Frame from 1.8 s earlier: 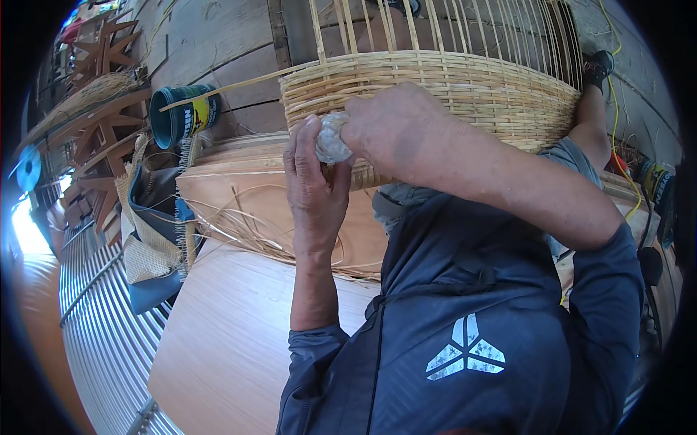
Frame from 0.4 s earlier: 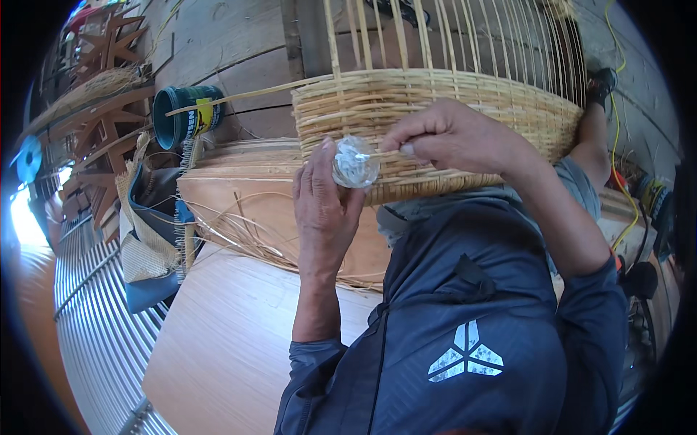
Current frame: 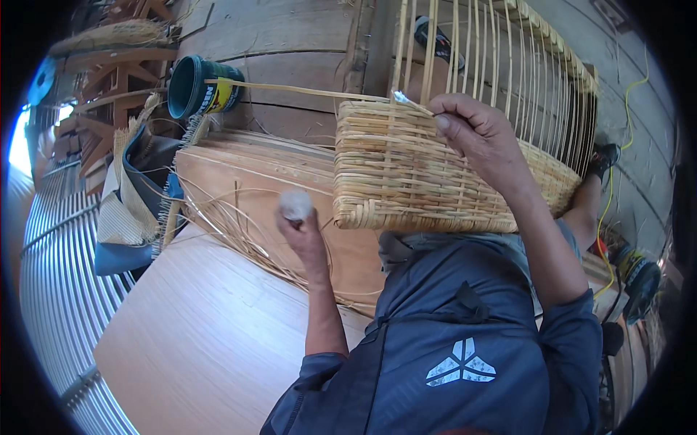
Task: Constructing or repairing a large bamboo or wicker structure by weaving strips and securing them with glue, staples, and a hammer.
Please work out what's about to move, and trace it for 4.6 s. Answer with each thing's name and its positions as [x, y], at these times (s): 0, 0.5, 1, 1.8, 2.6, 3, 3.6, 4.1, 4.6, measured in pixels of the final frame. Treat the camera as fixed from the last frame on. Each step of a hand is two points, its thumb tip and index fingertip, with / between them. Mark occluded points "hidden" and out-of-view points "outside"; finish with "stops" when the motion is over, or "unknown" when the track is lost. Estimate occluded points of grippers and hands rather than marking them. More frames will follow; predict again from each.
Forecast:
small clear plastic glue cup: [295, 206] [353, 252] stops
short glue applicator stick: [415, 105] [387, 98] [375, 97] [371, 96] [367, 97] [366, 98] [371, 92] [366, 96] [365, 95]
long flat bamboo weaving strip: [292, 89] [292, 89] [293, 60] [305, 68] stops
left hand: [312, 210]/[283, 204] [321, 251]/[311, 238] [333, 69]/[340, 70] [328, 71]/[339, 76] [326, 71]/[338, 75] unknown
right hand: [439, 123]/[429, 116] [409, 104]/[405, 96] [397, 101]/[392, 94] [403, 109]/[392, 96] [399, 111]/[388, 101] [397, 104]/[382, 93] [404, 99]/[388, 90] [395, 103]/[383, 95] [394, 110]/[384, 96]

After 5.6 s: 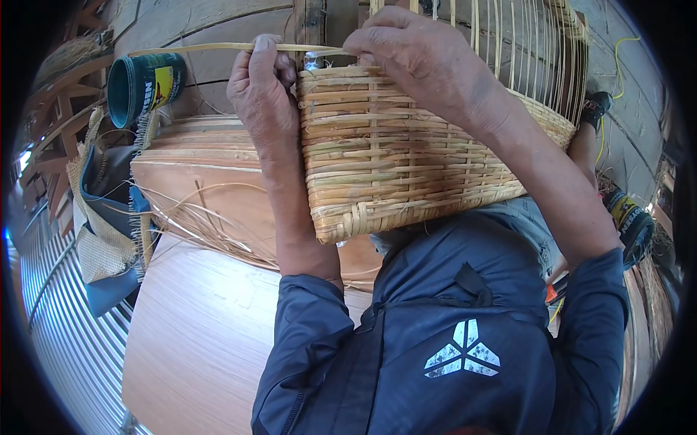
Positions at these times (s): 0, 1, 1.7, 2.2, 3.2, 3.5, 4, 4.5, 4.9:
short glue applicator stick: [330, 53] [334, 70] hidden hidden hidden hidden hidden hidden hidden
long flat bamboo weaving strip: [234, 46] [245, 51] [245, 51] [245, 51] [169, 57] [166, 60] [184, 49] [208, 44] [212, 41]
orange pneumatic staple gun: hidden hidden [576, 282] [578, 284] [655, 193] [538, 47] [511, 39] [439, 27] [418, 29]
left hand: [263, 41]/[276, 43] [216, 136]/[242, 119] [305, 259]/[301, 267] [226, 129]/[232, 109] [195, 56]/[261, 79] [198, 65]/[265, 87] [198, 58]/[265, 77] [203, 55]/[271, 72] [207, 54]/[276, 73]
right hand: [379, 61]/[356, 48] [375, 100]/[362, 81] [622, 226]/[622, 219] [557, 286]/[565, 293] [634, 213]/[634, 206] [544, 130]/[547, 75] [543, 142]/[530, 83] [511, 130]/[491, 57] [503, 131]/[481, 66]

